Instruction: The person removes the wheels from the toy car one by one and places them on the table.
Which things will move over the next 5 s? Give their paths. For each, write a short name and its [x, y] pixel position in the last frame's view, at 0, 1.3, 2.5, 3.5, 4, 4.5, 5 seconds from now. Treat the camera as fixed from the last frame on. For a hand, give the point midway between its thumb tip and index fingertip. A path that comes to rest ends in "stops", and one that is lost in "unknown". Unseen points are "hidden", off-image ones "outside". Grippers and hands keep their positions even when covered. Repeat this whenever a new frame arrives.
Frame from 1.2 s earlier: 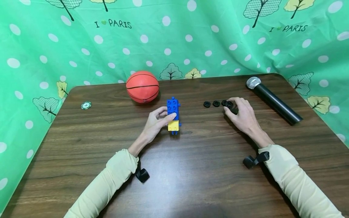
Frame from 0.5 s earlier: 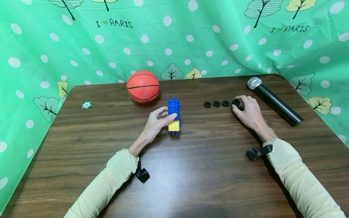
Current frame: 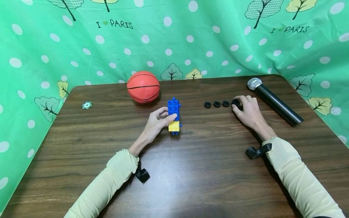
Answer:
blue and yellow toy block car: [174, 117] [174, 118] [177, 134] [180, 127] [178, 126] [177, 120] [176, 117]
left hand: [180, 114] [181, 114] [186, 130] [172, 129] [171, 128] [170, 121] [170, 117]
right hand: [241, 102] [243, 102] [193, 131] [199, 126] [197, 127] [194, 121] [192, 116]

